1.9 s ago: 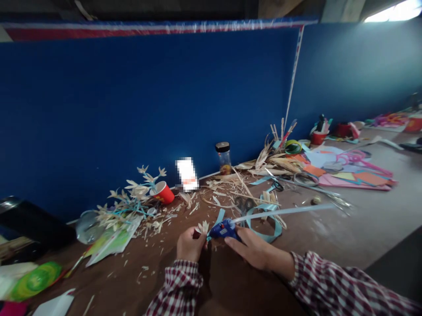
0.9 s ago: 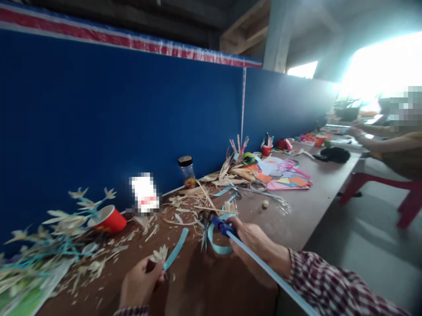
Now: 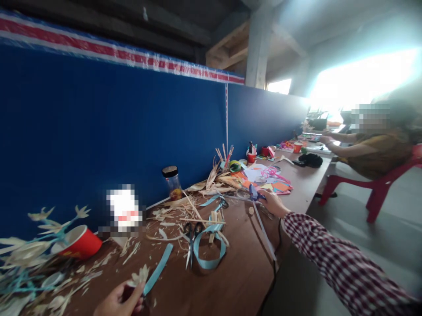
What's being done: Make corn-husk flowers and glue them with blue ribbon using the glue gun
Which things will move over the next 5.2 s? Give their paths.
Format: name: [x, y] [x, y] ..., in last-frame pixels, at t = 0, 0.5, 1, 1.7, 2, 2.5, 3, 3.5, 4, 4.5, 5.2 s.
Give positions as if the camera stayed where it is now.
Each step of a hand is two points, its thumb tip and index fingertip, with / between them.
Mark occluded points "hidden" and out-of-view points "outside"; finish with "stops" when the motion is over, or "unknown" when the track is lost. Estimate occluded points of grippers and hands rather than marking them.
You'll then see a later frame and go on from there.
blue hot glue gun: [255, 194] [245, 190] stops
corn-husk flower with blue ribbon: hidden hidden hidden [125, 276] [133, 274] [132, 277] [132, 275] [134, 275] stops
right hand: [260, 199]/[257, 192] [251, 195]/[248, 189] [253, 193]/[253, 187] [146, 264]/[142, 285] [147, 266]/[143, 278] [150, 266]/[148, 270] [146, 268]/[146, 275] [148, 267]/[147, 275] [150, 264]/[149, 275] [149, 266]/[149, 275] [149, 269]/[151, 276]

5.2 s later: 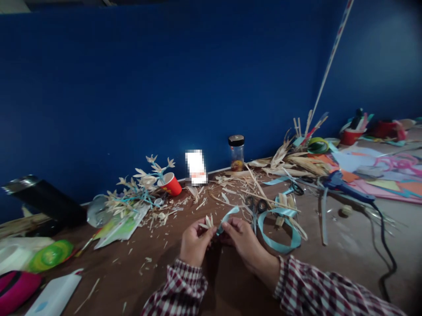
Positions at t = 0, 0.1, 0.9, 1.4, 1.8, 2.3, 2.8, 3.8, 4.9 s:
corn-husk flower with blue ribbon: [211, 225] [212, 225] [208, 223] [213, 215] stops
right hand: [222, 223]/[223, 229] [222, 223]/[223, 230] [217, 233]/[221, 229] [221, 227]/[230, 223] [220, 228]/[230, 225] [219, 229]/[229, 226] [218, 231]/[224, 224] [223, 220]/[220, 226] [223, 219]/[219, 224]

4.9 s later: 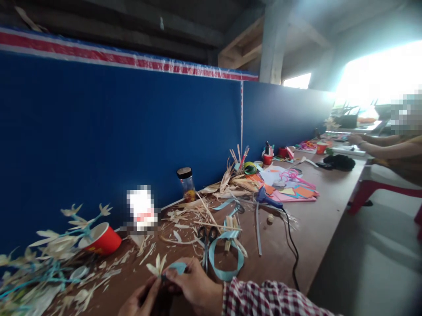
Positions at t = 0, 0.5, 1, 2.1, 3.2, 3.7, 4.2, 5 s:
right hand: [165, 270]/[164, 276] [166, 270]/[166, 278] [166, 271]/[164, 281] [165, 277]/[160, 277] [165, 278]/[161, 277] [164, 282]/[160, 279] [160, 290]/[161, 282] [163, 283]/[169, 271]

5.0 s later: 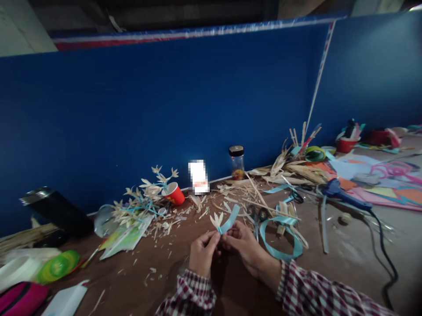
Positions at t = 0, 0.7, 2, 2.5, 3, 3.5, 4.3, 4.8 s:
right hand: [223, 237]/[226, 230] [223, 230]/[221, 233] [222, 237]/[220, 246] [221, 236]/[221, 247] [222, 234]/[219, 242] [222, 235]/[218, 242] [223, 231]/[220, 230] [223, 231]/[221, 232]

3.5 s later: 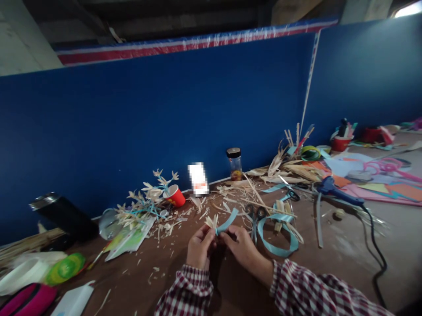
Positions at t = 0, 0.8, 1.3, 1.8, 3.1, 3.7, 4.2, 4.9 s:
blue hot glue gun: [331, 187] [331, 187] [331, 187] [331, 187] [331, 187] [331, 187] [331, 184] [361, 175]
right hand: [221, 233]/[218, 239] [222, 228]/[219, 228] [222, 229]/[221, 230] [222, 229]/[221, 231] [286, 236]/[282, 234] [408, 181]/[412, 180] [342, 194]/[344, 190] [373, 180]/[369, 184]

